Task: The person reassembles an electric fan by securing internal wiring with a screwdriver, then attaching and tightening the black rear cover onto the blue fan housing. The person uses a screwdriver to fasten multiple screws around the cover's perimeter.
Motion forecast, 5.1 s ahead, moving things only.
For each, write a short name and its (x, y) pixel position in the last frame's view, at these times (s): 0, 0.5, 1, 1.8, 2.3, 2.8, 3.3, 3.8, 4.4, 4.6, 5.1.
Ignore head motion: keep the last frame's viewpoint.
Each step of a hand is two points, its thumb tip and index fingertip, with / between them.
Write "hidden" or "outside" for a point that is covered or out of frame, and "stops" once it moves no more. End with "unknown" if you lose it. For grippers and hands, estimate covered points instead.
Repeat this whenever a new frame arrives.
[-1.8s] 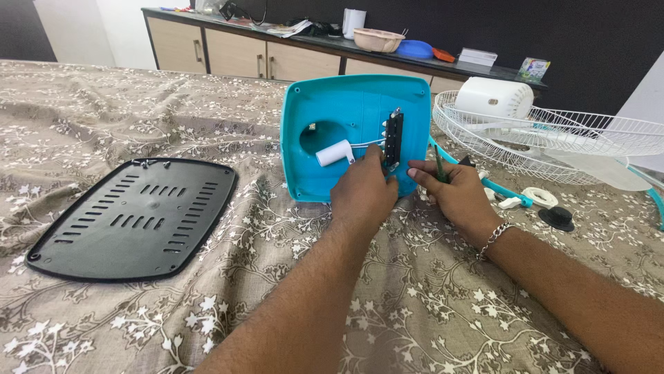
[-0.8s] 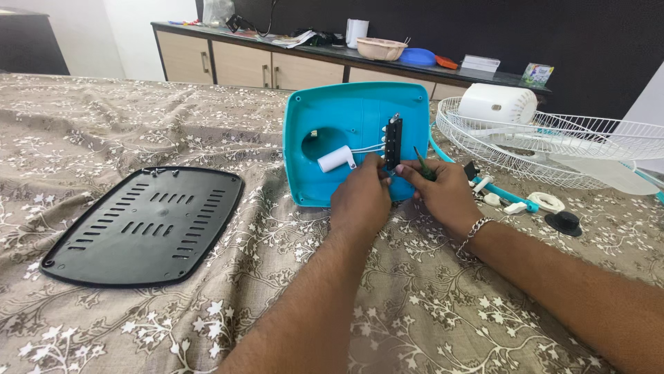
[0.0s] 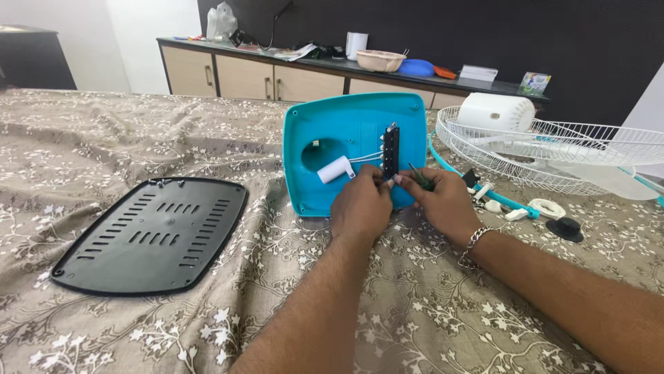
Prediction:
green-handled screwdriver: (419, 179) (423, 180) (435, 177) (417, 178) (415, 177) (420, 172) (415, 161) (422, 171) (416, 174) (415, 176) (423, 176)
left hand: (391, 183)/(379, 177) (386, 186)/(378, 175) (387, 191)/(378, 180) (391, 195)/(382, 191) (393, 189)/(381, 181) (396, 186)/(391, 176) (396, 181)/(387, 178) (387, 181)/(385, 176) stops
right hand: (399, 179)/(398, 179) (401, 182)/(398, 176) (404, 181)/(397, 178) (395, 181)/(392, 181) (396, 181)/(397, 180) (401, 181)/(405, 183) (418, 170)/(417, 173) (414, 176)/(415, 170) (409, 178)/(412, 169) (406, 180)/(412, 173) (414, 179)/(420, 174)

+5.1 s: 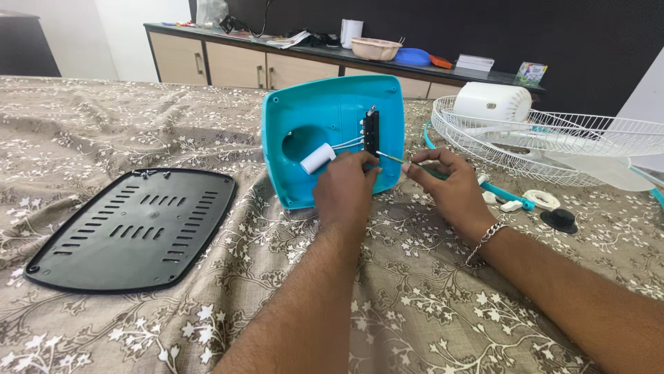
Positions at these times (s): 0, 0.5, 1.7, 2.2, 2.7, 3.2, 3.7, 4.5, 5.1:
green-handled screwdriver: (415, 166) (414, 174) (412, 169) (410, 171) (413, 171) (411, 174) (414, 180) (416, 179) (417, 172)
left hand: (380, 172)/(374, 164) (375, 170)/(368, 160) (377, 173)/(373, 163) (377, 173)/(369, 161) (365, 143)/(355, 123) (284, 115)/(272, 132) (280, 120)/(279, 131) (282, 121)/(277, 127) (295, 122)/(280, 122)
right hand: (406, 169)/(412, 164) (405, 179)/(415, 173) (403, 175)/(410, 165) (399, 179)/(406, 167) (401, 179)/(409, 165) (401, 181)/(405, 170) (400, 184)/(414, 179) (402, 185)/(415, 180) (407, 178)/(414, 171)

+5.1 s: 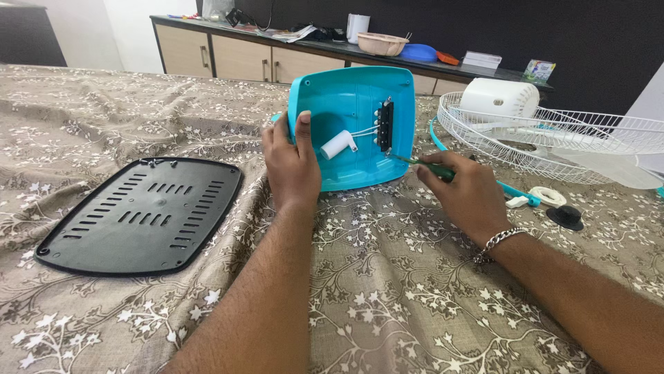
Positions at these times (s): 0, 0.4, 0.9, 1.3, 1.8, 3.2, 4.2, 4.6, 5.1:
left hand: (304, 111)/(288, 112) (309, 112)/(290, 110) (312, 113)/(293, 108) (317, 115)/(298, 111) (320, 139)/(286, 117) (391, 167)/(380, 142) (390, 168)/(387, 159) (390, 170)/(389, 160) (386, 160)/(382, 125)
right hand: (415, 171)/(422, 165) (422, 173)/(430, 167) (420, 169)/(429, 172) (419, 171)/(422, 182) (418, 165)/(426, 160) (412, 179)/(420, 166) (409, 179)/(417, 166) (411, 177)/(405, 168) (413, 176)/(410, 163)

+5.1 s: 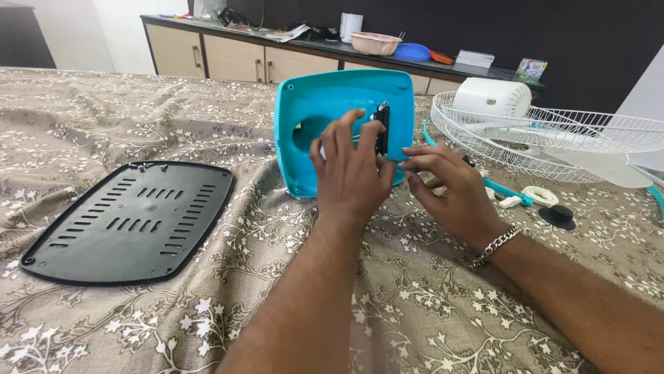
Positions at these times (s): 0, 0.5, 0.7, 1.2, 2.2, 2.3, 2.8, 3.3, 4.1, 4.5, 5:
blue plastic fan base housing: (344, 133) (348, 133) (347, 131) (343, 131) (346, 134) (347, 134) (349, 131) (349, 132) (357, 130) (358, 130) (367, 128)
left hand: (381, 163)/(377, 128) (312, 117)/(276, 109) (295, 112)/(281, 109) (310, 141)/(274, 118) (305, 140)/(279, 116) (305, 141)/(280, 118) (308, 136)/(279, 109) (320, 134)/(288, 113) (336, 135)/(298, 105) (341, 137)/(300, 104) (347, 136)/(308, 100)
right hand: (408, 179)/(405, 166) (412, 178)/(409, 157) (413, 176)/(416, 155) (419, 177)/(413, 172) (410, 179)/(416, 173) (409, 178)/(414, 171) (405, 173)/(413, 166) (411, 162)/(412, 171) (407, 171)/(407, 179) (412, 171)/(414, 171) (409, 169)/(407, 173)

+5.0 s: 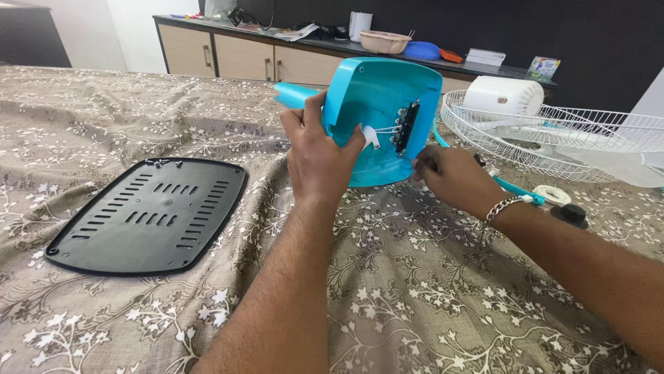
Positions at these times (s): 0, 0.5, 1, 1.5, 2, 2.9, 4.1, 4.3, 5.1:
blue plastic fan base housing: (381, 123) (373, 125) (372, 125) (368, 126) (368, 124) (361, 128) stops
green-handled screwdriver: (419, 162) (420, 160) (418, 156) (415, 158) (419, 167) (473, 203) hidden hidden hidden
left hand: (361, 130)/(322, 93) (355, 134)/(315, 100) (350, 137)/(311, 105) (350, 138)/(311, 107) (353, 139)/(308, 106) (265, 110)/(230, 112) (177, 160)/(178, 162) (177, 156)/(176, 164) (196, 160)/(187, 151)
right hand: (421, 165)/(420, 169) (417, 164)/(415, 166) (413, 162)/(415, 161) (418, 158)/(414, 161) (410, 154)/(403, 171) (447, 191)/(458, 175) (411, 178)/(415, 189) (412, 179)/(415, 192) (408, 189)/(409, 198)

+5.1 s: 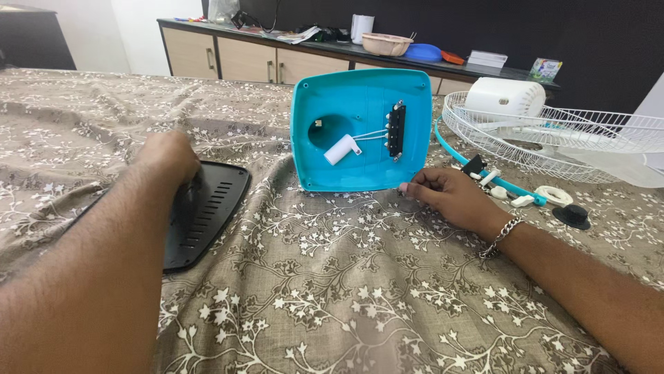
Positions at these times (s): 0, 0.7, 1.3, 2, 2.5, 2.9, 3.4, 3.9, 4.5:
small silver screw: hidden hidden (315, 118) (422, 196) (426, 191) (436, 191) (437, 188) (433, 195) hidden
small silver screw: (179, 161) (179, 161) (179, 161) (179, 161) (179, 161) (215, 166) (257, 171) (294, 176) hidden
left hand: (196, 162)/(187, 153) (198, 173)/(191, 167) (314, 135)/(311, 132) (309, 162)/(288, 161) (216, 180)/(202, 159) (222, 174)/(214, 168) (211, 176)/(197, 181) (298, 173)/(262, 192) (437, 155)/(429, 157)
right hand: (406, 189)/(407, 199) (403, 184)/(406, 193) (416, 148)/(387, 171) (420, 174)/(403, 177) (427, 161)/(412, 171) (437, 157)/(427, 167) (436, 160)/(429, 172) (439, 163)/(416, 176) (438, 170)/(418, 174)

